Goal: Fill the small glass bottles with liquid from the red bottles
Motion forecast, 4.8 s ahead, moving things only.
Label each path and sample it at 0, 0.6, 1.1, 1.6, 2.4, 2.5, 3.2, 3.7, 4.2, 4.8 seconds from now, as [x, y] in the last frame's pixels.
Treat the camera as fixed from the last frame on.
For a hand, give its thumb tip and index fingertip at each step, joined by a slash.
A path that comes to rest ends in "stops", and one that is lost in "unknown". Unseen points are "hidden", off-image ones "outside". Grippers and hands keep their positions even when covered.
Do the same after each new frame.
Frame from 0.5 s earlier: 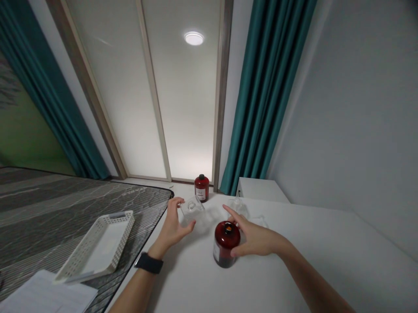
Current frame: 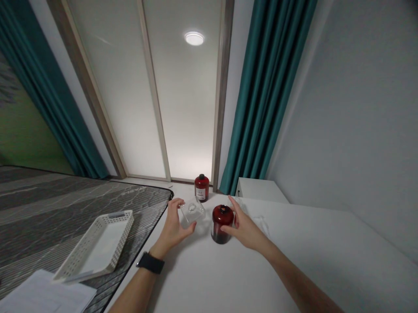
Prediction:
black bottle cap: [245, 228] [245, 228] [245, 228] [246, 228] [244, 229] [243, 229] [244, 231] [245, 231] [239, 216] [226, 207]
left hand: [192, 219]/[185, 204] [193, 222]/[188, 205] [194, 223]/[190, 209] [193, 223]/[190, 209] [193, 225]/[191, 210] [193, 225]/[190, 210] [214, 220]/[214, 202] [222, 221]/[220, 206] [221, 227]/[218, 214] [221, 226]/[217, 214]
right hand: [221, 228]/[229, 196] [232, 213]/[235, 193] [250, 228]/[245, 225] [246, 228]/[242, 221] [244, 232]/[238, 219] [244, 232]/[238, 219] [245, 234]/[237, 226] [244, 233]/[239, 229] [242, 218]/[243, 219] [230, 209]/[226, 208]

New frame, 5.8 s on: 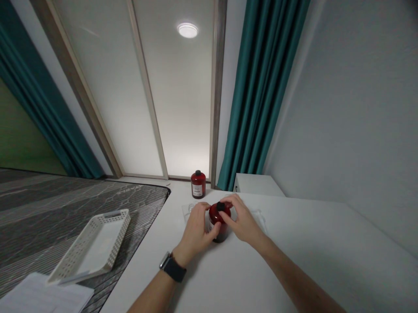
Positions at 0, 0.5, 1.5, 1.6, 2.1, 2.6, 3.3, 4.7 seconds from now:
left hand: [218, 221]/[214, 209] [218, 221]/[214, 209] [218, 221]/[214, 208] [218, 221]/[214, 208] [215, 219]/[214, 209] [224, 207]/[216, 209] [226, 208]/[217, 207] [219, 224]/[222, 208]
right hand: [224, 212]/[219, 205] [225, 211]/[218, 201] [224, 211]/[217, 198] [224, 211]/[218, 197] [226, 213]/[222, 193] [222, 224]/[221, 194] [222, 224]/[222, 193] [226, 223]/[220, 196]

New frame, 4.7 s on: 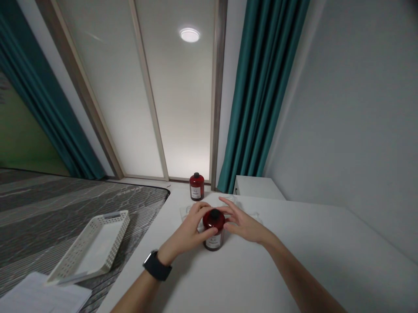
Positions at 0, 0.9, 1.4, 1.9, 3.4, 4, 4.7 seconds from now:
red bottle with white label: [213, 231] [197, 234] [156, 208] [177, 191] [178, 188] stops
black bottle cap: [214, 215] [190, 214] [151, 188] [174, 177] [177, 175] stops
left hand: [215, 227]/[218, 211] [195, 214]/[196, 214] [161, 190]/[162, 189] [178, 179]/[180, 179] [180, 202]/[174, 193] stops
right hand: [222, 226]/[217, 198] [221, 219]/[217, 202] [210, 233]/[203, 218] [211, 235]/[202, 223] [201, 198]/[204, 183] [195, 202]/[201, 185] [193, 202]/[197, 185]

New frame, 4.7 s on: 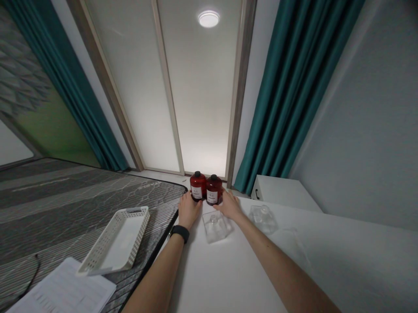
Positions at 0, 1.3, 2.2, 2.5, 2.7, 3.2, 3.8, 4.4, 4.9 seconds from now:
small square glass bottle: [217, 226] [217, 226] [217, 226] [217, 226] [217, 226] [217, 226] [220, 228] [271, 251] [272, 260]
left hand: [199, 201]/[193, 192] [197, 201]/[193, 192] [196, 201]/[194, 192] [195, 202]/[191, 191] [192, 201]/[189, 191] [195, 201]/[198, 199] [218, 236]/[214, 218] [269, 265]/[267, 238] [271, 275]/[269, 245]
right hand: [215, 206]/[219, 187] [215, 204]/[219, 184] [213, 203]/[221, 184] [214, 204]/[221, 184] [217, 200]/[224, 182] [224, 198]/[221, 183] [241, 232]/[235, 216] [316, 240]/[305, 230] [299, 240]/[296, 235]

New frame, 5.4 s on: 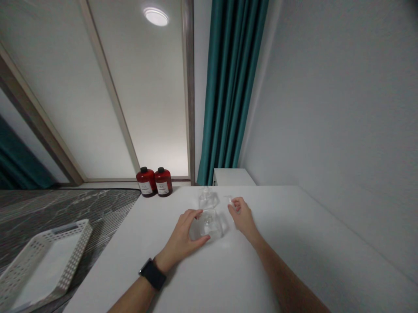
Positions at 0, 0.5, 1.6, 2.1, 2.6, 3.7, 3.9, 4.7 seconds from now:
clear spray pump top: [231, 201] [238, 200] [213, 216] stops
left hand: [205, 235]/[204, 213] [207, 240]/[208, 215] [207, 241]/[209, 219] stops
right hand: [229, 205]/[232, 203] [237, 202]/[240, 203] [215, 226]/[214, 221] [214, 225]/[214, 221] [214, 226]/[213, 221] [215, 227]/[216, 205] stops

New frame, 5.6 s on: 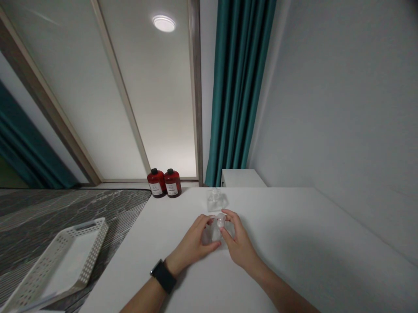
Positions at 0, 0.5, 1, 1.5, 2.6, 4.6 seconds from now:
small square glass bottle: [219, 231] [219, 230] [222, 230] [215, 228] [177, 213] hidden
small square glass bottle: [217, 201] [217, 201] [217, 201] [217, 201] [217, 201] [164, 205]
clear spray pump top: [221, 220] [221, 219] [221, 217] [217, 217] [175, 203] hidden
left hand: [217, 243]/[218, 223] [219, 241]/[218, 221] [217, 240]/[215, 225] [212, 241]/[211, 217] [173, 219]/[171, 203] unknown
right hand: [222, 228]/[222, 212] [221, 226]/[224, 208] [227, 220]/[229, 206] [227, 220]/[225, 209] [221, 232]/[216, 221] [162, 210]/[171, 191]

